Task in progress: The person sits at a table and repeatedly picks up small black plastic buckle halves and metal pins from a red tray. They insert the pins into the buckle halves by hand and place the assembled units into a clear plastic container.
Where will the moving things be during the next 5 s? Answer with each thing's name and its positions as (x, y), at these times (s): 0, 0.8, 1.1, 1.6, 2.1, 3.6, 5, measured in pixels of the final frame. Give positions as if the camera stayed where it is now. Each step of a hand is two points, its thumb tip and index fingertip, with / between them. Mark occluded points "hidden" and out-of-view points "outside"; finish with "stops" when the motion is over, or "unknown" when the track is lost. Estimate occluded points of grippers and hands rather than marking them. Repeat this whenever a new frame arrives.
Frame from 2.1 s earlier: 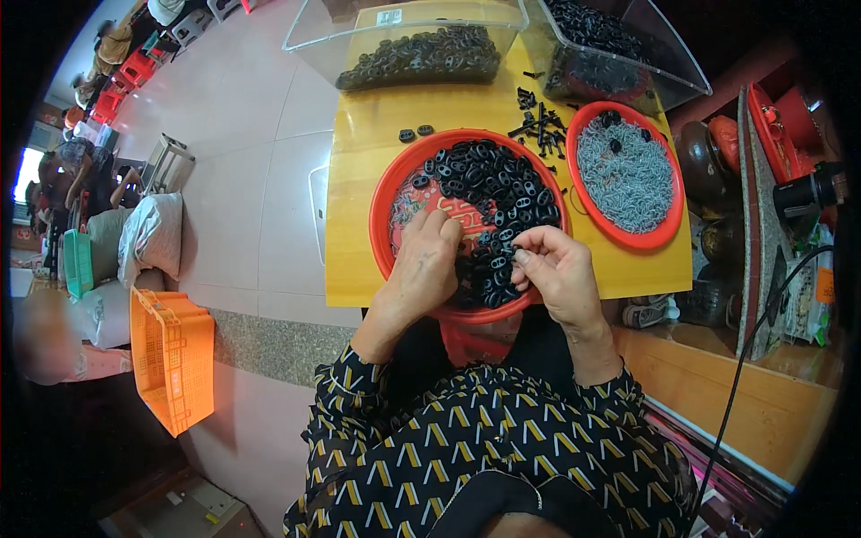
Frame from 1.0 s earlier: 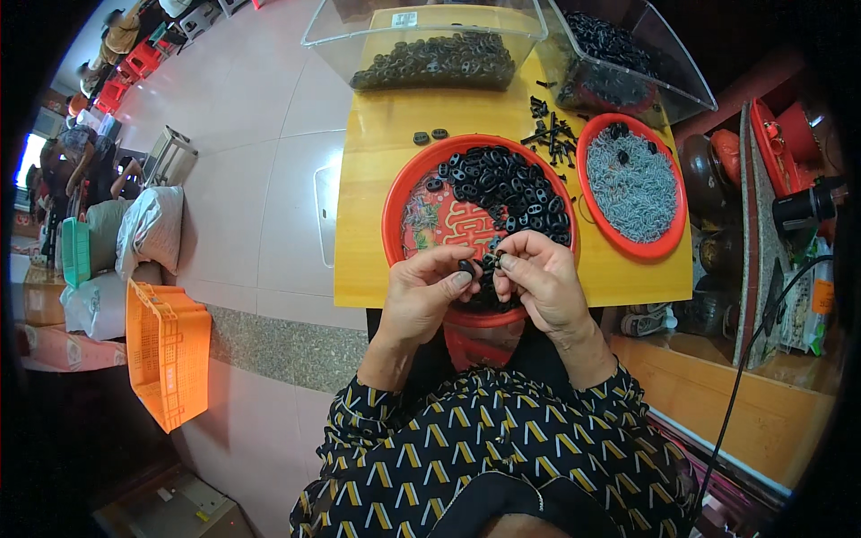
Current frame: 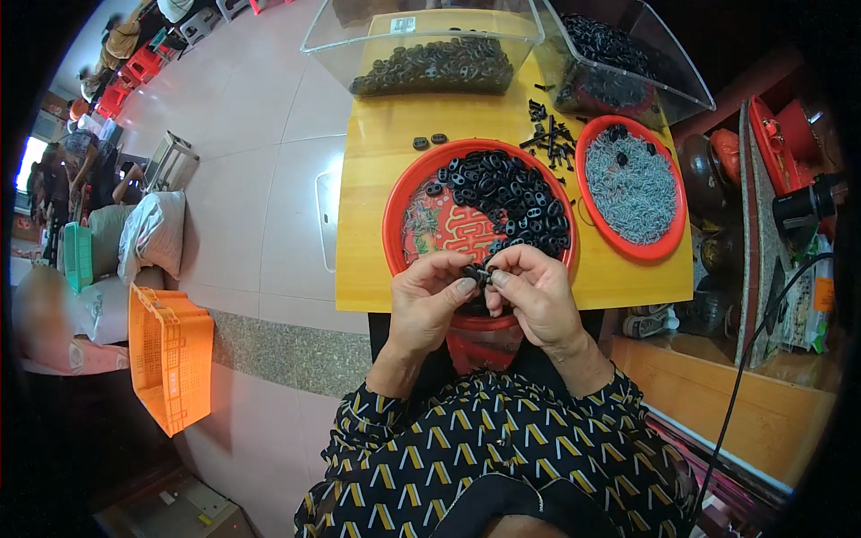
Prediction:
black oval buckle shell: (471, 273) (470, 282) (461, 275) (468, 278) (471, 280) (474, 282) (514, 127)
black buckle insert: (487, 276) (496, 260) (489, 271) (487, 276) (480, 279) hidden hidden
left hand: (470, 285)/(467, 259) (471, 294)/(473, 267) (463, 287)/(459, 259) (471, 295)/(468, 264) (473, 294)/(472, 267) (477, 297)/(472, 262) (411, 272)/(409, 254)
right hand: (498, 273)/(491, 266) (502, 259)/(497, 254) (496, 274)/(493, 265) (491, 277)/(491, 273) (484, 280)/(482, 274) (482, 280)/(481, 280) (465, 248)/(453, 240)

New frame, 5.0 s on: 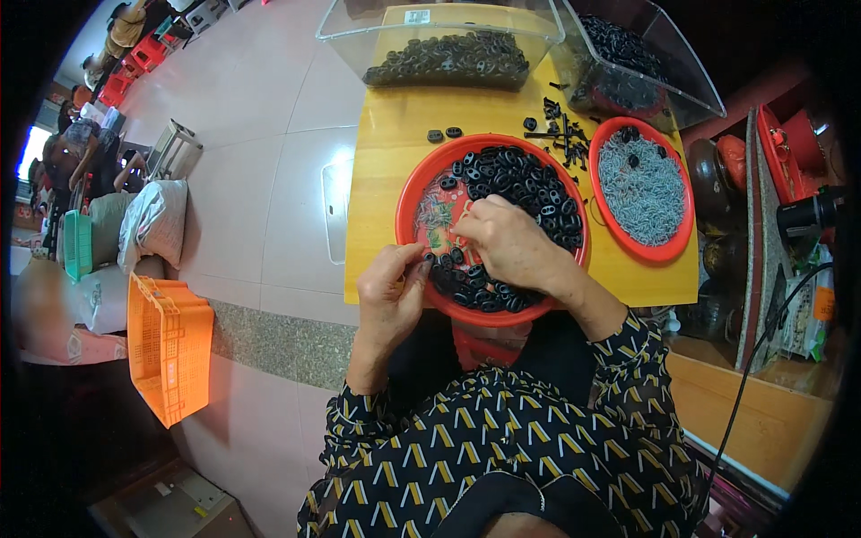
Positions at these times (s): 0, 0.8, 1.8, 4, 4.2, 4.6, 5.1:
black oval buckle shell: hidden hidden hidden hidden hidden (455, 254) (472, 263)
black buckle insert: hidden hidden hidden (496, 262) (516, 247) (529, 249) (516, 257)
left hand: (424, 266)/(422, 247) (459, 252)/(459, 248) (455, 246)/(457, 237) (485, 264)/(486, 269) (458, 241)/(464, 244) (450, 262)/(453, 245) (471, 264)/(469, 253)
right hand: (479, 243)/(466, 234) (524, 221)/(523, 214) (511, 228)/(508, 223) (497, 268)/(493, 265) (517, 251)/(516, 247) (532, 255)/(529, 249) (521, 260)/(517, 256)

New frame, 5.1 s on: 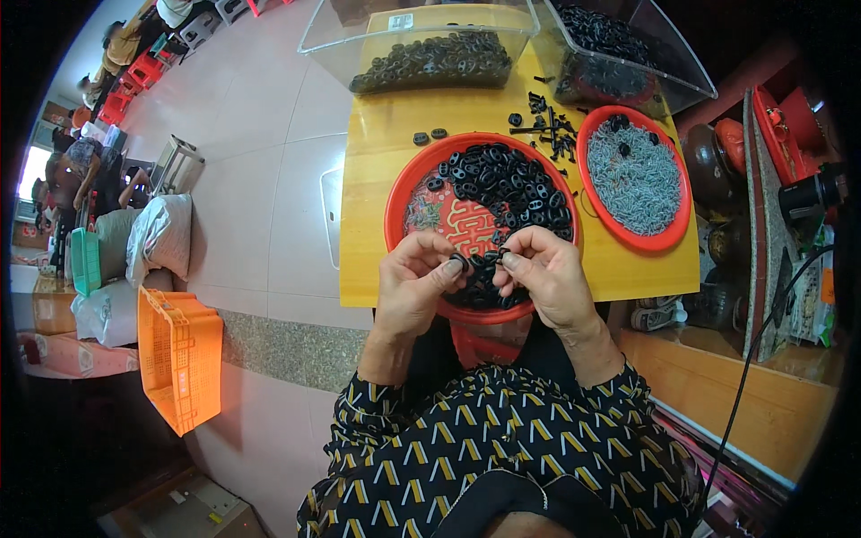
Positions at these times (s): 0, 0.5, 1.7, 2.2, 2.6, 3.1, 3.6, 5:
black oval buckle shell: (459, 262) (467, 269) (457, 268) (462, 266) (466, 269) (472, 272) (476, 281) hidden
black buckle insert: (502, 254) (489, 255) (486, 258) (485, 261) (486, 262) (481, 269) hidden hidden
left hand: (457, 263)/(455, 252) (466, 275)/(469, 256) (454, 269)/(454, 253) (462, 277)/(462, 251) (465, 279)/(467, 252) (469, 283)/(473, 255) (471, 290)/(478, 266) (440, 285)/(433, 258)
right hand: (507, 257)/(503, 253) (495, 256)/(490, 251) (492, 261)/(490, 255) (490, 263)/(490, 258) (490, 266)/(490, 261) (484, 272)/(485, 267) (488, 279)/(486, 270) (585, 123)/(579, 124)

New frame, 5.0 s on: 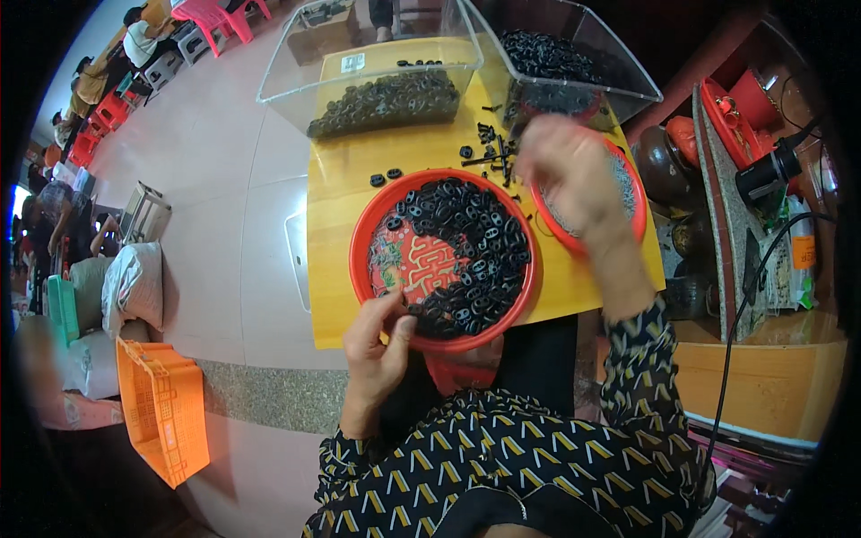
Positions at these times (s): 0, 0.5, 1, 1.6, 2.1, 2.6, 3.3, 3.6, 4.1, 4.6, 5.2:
left hand: (409, 320)/(400, 295) (395, 303)/(397, 290) (396, 283)/(399, 274) (416, 267)/(410, 254) (389, 265)/(388, 258) (410, 268)/(409, 255) (402, 271)/(401, 262) (417, 275)/(410, 256) (409, 272)/(409, 257) (407, 280)/(406, 271) (417, 267)/(417, 267)
right hand: (533, 150)/(527, 152) (475, 239)/(474, 233) (469, 266)/(464, 259) (465, 273)/(461, 264) (475, 272)/(472, 263) (474, 287)/(471, 280) (480, 278)/(475, 268) (475, 285)/(472, 278) (475, 279)/(472, 270) (471, 282)/(461, 276) (432, 267)/(428, 279)

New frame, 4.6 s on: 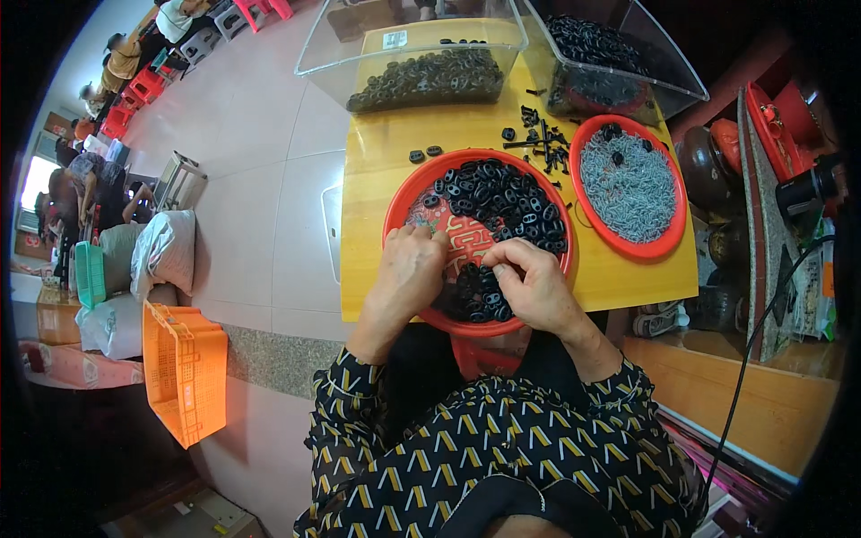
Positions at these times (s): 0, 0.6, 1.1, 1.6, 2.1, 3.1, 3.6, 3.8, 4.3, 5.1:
small metal spring pin: hidden (452, 244) (451, 249) (444, 249) (444, 255) (445, 256) (435, 255) (433, 250) (448, 255) (435, 256)
right hand: (502, 266)/(492, 259) (463, 248)/(459, 260) (457, 254)/(460, 261) (452, 252)/(451, 252) (455, 255)/(459, 253) (452, 256)/(460, 268) (452, 260)/(455, 256) (448, 254)/(452, 263) (455, 257)/(459, 263) (465, 247)/(463, 238)

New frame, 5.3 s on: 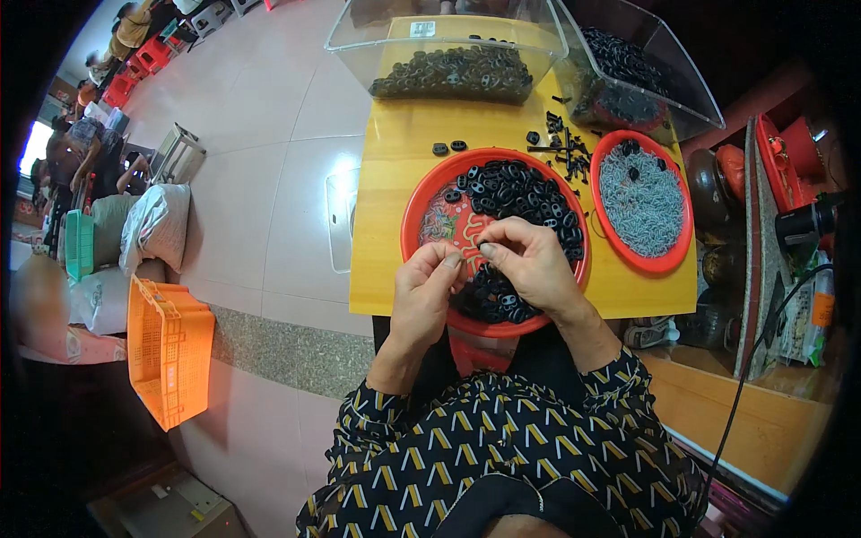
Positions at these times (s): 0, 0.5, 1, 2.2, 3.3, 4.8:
black buckle insert: (479, 245) (484, 267) (484, 269) (522, 260) (517, 271) (492, 282)
black oval buckle shell: hidden hidden hidden (457, 272) (476, 272) (483, 284)
small metal spring pin: (461, 254) (476, 263) (477, 265) (517, 263) (510, 273) hidden
left hand: (457, 256)/(462, 260) (466, 264)/(472, 272) (469, 265)/(474, 273) (449, 271)/(453, 263) (475, 277)/(472, 265) (481, 294)/(485, 269)
right hand: (485, 247)/(481, 239) (490, 271)/(484, 262) (488, 273)/(484, 265) (526, 262)/(521, 257) (521, 274)/(516, 269) (496, 287)/(494, 278)

